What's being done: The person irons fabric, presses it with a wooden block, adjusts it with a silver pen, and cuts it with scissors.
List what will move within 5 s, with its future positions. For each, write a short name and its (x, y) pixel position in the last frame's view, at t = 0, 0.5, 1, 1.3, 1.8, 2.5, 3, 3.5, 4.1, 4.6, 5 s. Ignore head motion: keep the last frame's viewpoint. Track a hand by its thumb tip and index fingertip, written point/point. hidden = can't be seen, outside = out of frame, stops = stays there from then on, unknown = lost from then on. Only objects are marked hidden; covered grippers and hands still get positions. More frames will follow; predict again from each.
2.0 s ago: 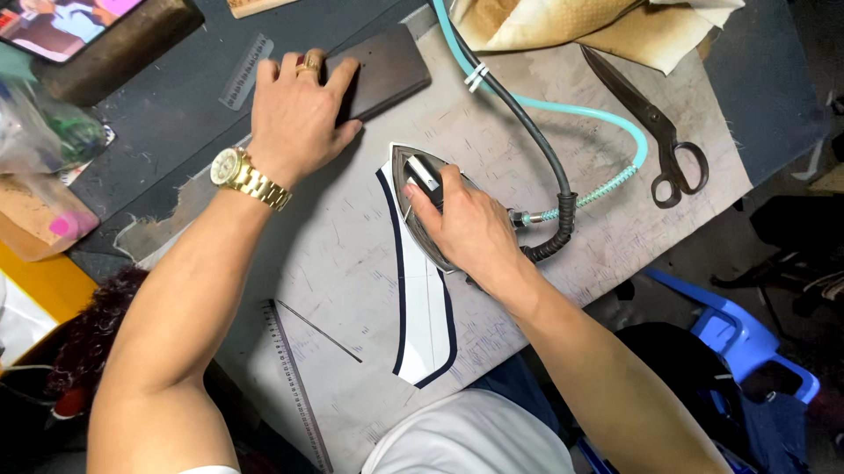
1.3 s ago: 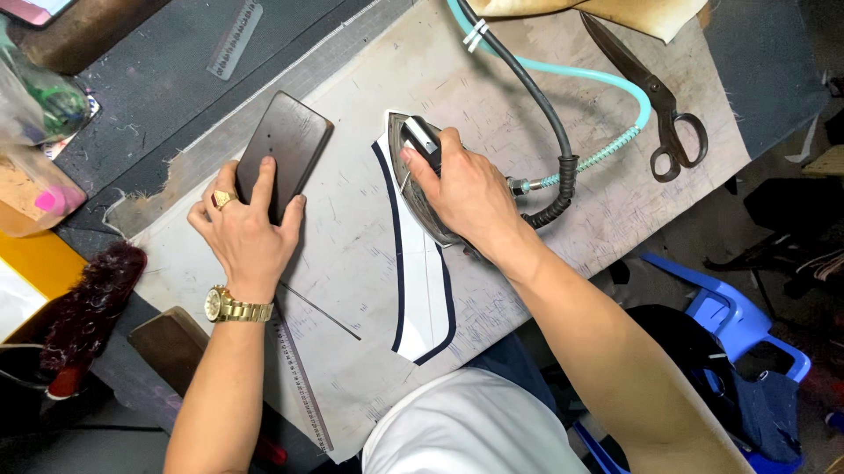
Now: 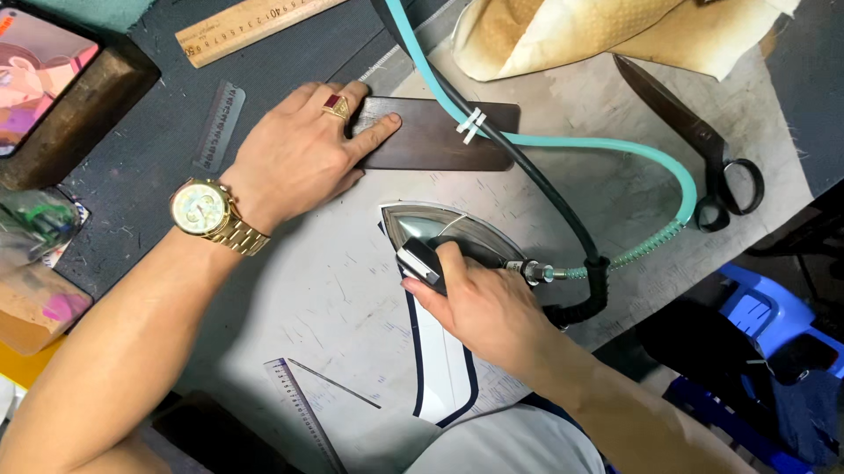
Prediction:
steam iron: (455, 250) (454, 258) (456, 256) (446, 268) (440, 275) (427, 274) (421, 277) (414, 284) (400, 302) (438, 377) (576, 345)
dark wooden pressing block: (429, 134) (433, 175) (456, 179) (488, 195) (506, 217) (534, 234) (556, 254) (571, 273) (611, 312) (551, 309) (471, 291)
left hand: (361, 166)/(395, 117) (377, 214)/(405, 169) (413, 200)/(438, 156) (413, 209)/(443, 163) (413, 213)/(447, 165) (410, 202)/(458, 155) (437, 202)/(478, 173) (432, 228)/(487, 193) (462, 242)/(502, 239) (442, 228)/(482, 231) (441, 261)/(439, 221)
right hand: (410, 290)/(452, 270) (408, 301)/(451, 283) (413, 302)/(440, 254) (400, 307)/(421, 266) (385, 311)/(409, 276) (362, 307)/(394, 275) (357, 309)/(389, 272) (335, 303)/(363, 269) (364, 328)/(354, 278) (385, 441)/(395, 370) (560, 408)/(551, 363)

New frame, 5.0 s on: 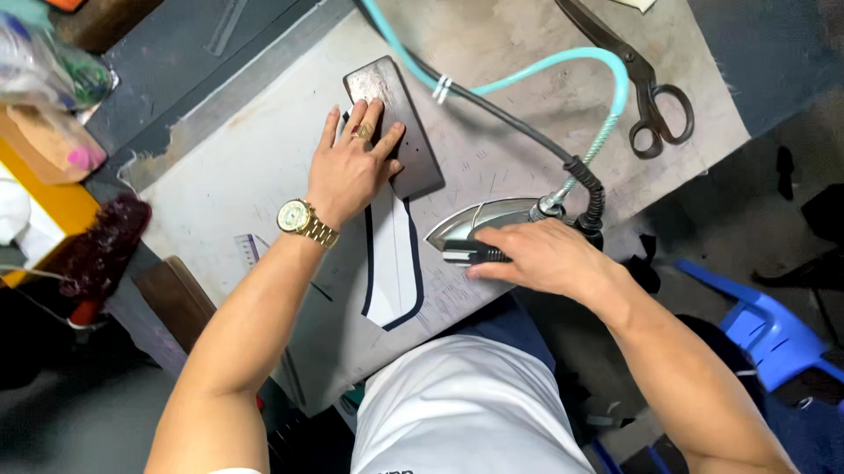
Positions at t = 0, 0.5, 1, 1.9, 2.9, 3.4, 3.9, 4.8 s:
steam iron: (508, 237) (517, 210) (524, 218) (524, 218) (483, 228) stops
dark wooden pressing block: (394, 128) (412, 162) stops
thin silver pen: (316, 287) (316, 287) (312, 241) (362, 237) (355, 234) (355, 234) (371, 244) (354, 237)
left hand: (399, 164)/(401, 126) (279, 254)/(277, 272) (319, 268)/(315, 272) (382, 225)/(387, 217) (369, 225)/(377, 219) (370, 223)/(377, 218) (386, 233)/(395, 227) (371, 229)/(379, 226)
right hand: (476, 268)/(480, 243) (482, 246)/(489, 207) (405, 298)/(411, 284) (403, 251)/(400, 238) (445, 244)/(470, 219) (393, 281)/(389, 272) (406, 288)/(399, 271) (455, 241)/(471, 222)

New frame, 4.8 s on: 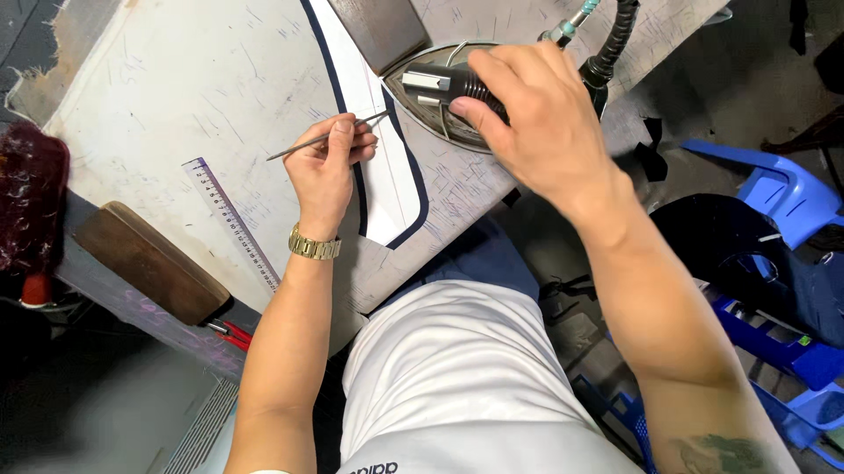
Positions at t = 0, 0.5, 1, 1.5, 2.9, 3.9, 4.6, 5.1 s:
steam iron: (481, 97) (469, 108) (479, 115) (479, 115) (460, 125) (456, 139) (456, 139) (449, 133)
thin silver pen: (327, 136) (326, 136) (325, 136) (339, 153) (327, 151) (345, 164) (334, 163) (334, 162)
left hand: (346, 122)/(355, 120) (343, 122)/(353, 119) (343, 122)/(352, 118) (359, 141)/(367, 134) (345, 137)/(356, 137) (364, 152)/(372, 148) (353, 149)/(363, 150) (351, 147)/(363, 151)
right hand: (457, 105)/(475, 70) (439, 118)/(461, 78) (391, 214)/(390, 195) (396, 220)/(403, 205) (441, 126)/(454, 94) (394, 224)/(398, 210) (450, 127)/(469, 99) (442, 139)/(454, 119)

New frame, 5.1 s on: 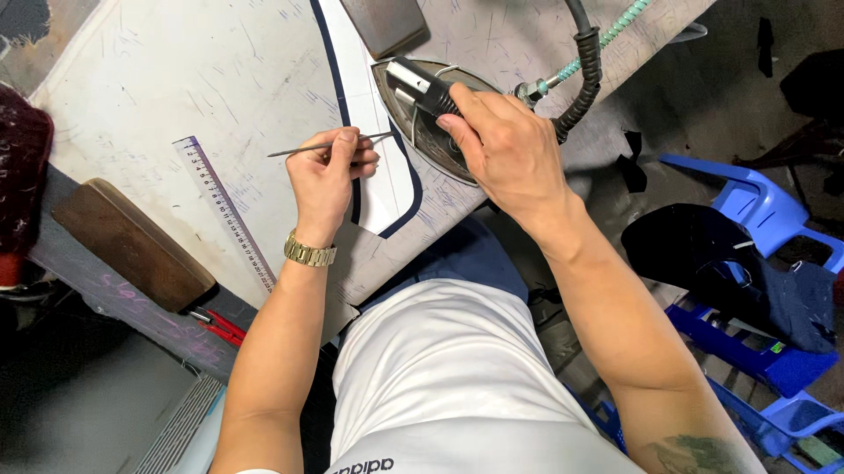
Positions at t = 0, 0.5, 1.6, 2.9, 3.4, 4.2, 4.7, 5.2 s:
steam iron: (448, 116) (456, 124) (456, 124) (456, 124) (456, 124) (446, 134) (443, 147) (443, 147)
thin silver pen: (331, 145) (332, 146) (338, 163) (340, 166) (344, 174) (338, 171) (336, 171) (346, 177)
left hand: (350, 131)/(361, 137) (352, 133)/(361, 132) (358, 149)/(366, 150) (359, 148)/(369, 148) (367, 159)/(376, 158) (359, 156)/(369, 161) (358, 156)/(368, 158) (367, 162)/(377, 163)
right hand: (443, 118)/(455, 99) (390, 217)/(392, 197) (416, 193)/(406, 181) (388, 235)/(394, 214) (390, 237)/(397, 215) (466, 148)/(472, 128) (427, 189)/(429, 177) (389, 237)/(398, 226)

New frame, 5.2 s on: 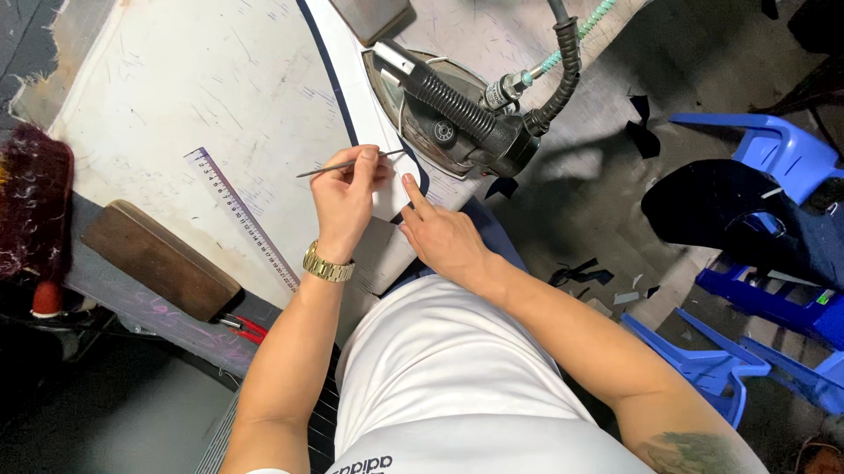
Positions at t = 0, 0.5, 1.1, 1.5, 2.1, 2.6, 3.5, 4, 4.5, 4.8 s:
steam iron: (446, 112) (446, 112) (446, 112) (437, 111) (424, 108) (405, 108) (413, 98) (412, 104) (375, 162) (481, 206)
dark wooden pressing block: (372, 16) (372, 16) (372, 16) (372, 16) (372, 16) (372, 16) outside outside (410, 54) (394, 96)
thin silver pen: (351, 163) (349, 167) (346, 167) (345, 167) (347, 182) (319, 185) (272, 197) stops
left hand: (370, 150)/(380, 151) (371, 156)/(380, 156) (366, 154)/(375, 156) (365, 152)/(375, 160) (360, 166)/(376, 173) (336, 176)/(346, 197) outside outside (388, 57)/(426, 35) (386, 85)/(433, 79)
right hand: (401, 223)/(409, 211) (405, 224)/(412, 214) (443, 158)/(440, 151) (394, 91)/(440, 84) (382, 94)/(429, 88) (359, 112)/(398, 89) (365, 142)/(412, 117) (363, 145)/(408, 118) (307, 199)/(349, 177) (439, 256)/(463, 213)

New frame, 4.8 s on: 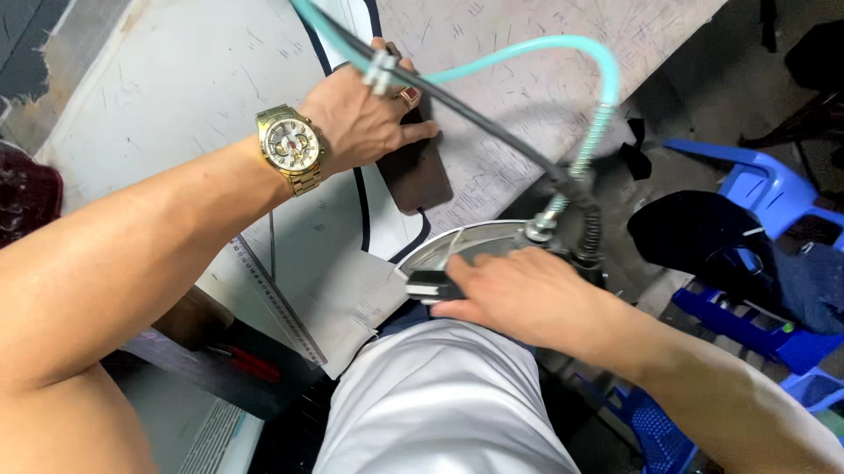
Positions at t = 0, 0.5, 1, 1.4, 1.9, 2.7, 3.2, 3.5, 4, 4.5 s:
steam iron: (481, 261) (561, 113) outside outside outside outside outside outside outside (460, 28)
dark wooden pressing block: (402, 145) (389, 131) (384, 133) (385, 129) (376, 135) (276, 50) (287, 56) stops
white fabric collar with navy edge: (369, 171) (369, 171) (369, 171) (369, 171) (365, 97) (301, 89) (338, 126) (336, 124) (330, 119) (329, 117)
left hand: (394, 129)/(442, 125) (416, 154)/(402, 123) (418, 143)/(396, 132) (418, 153)/(389, 140) (379, 177)/(349, 165) (373, 98)/(332, 57) (380, 138)/(378, 124) (389, 126)/(388, 97) (390, 136)/(386, 105) (391, 137)/(389, 108)
right hand: (437, 315)/(464, 268) (548, 108)/(569, 92) outside outside (327, 0)/outside outside (407, 124)/(393, 113) (426, 115)/(419, 109) outside (444, 59)/(445, 11)

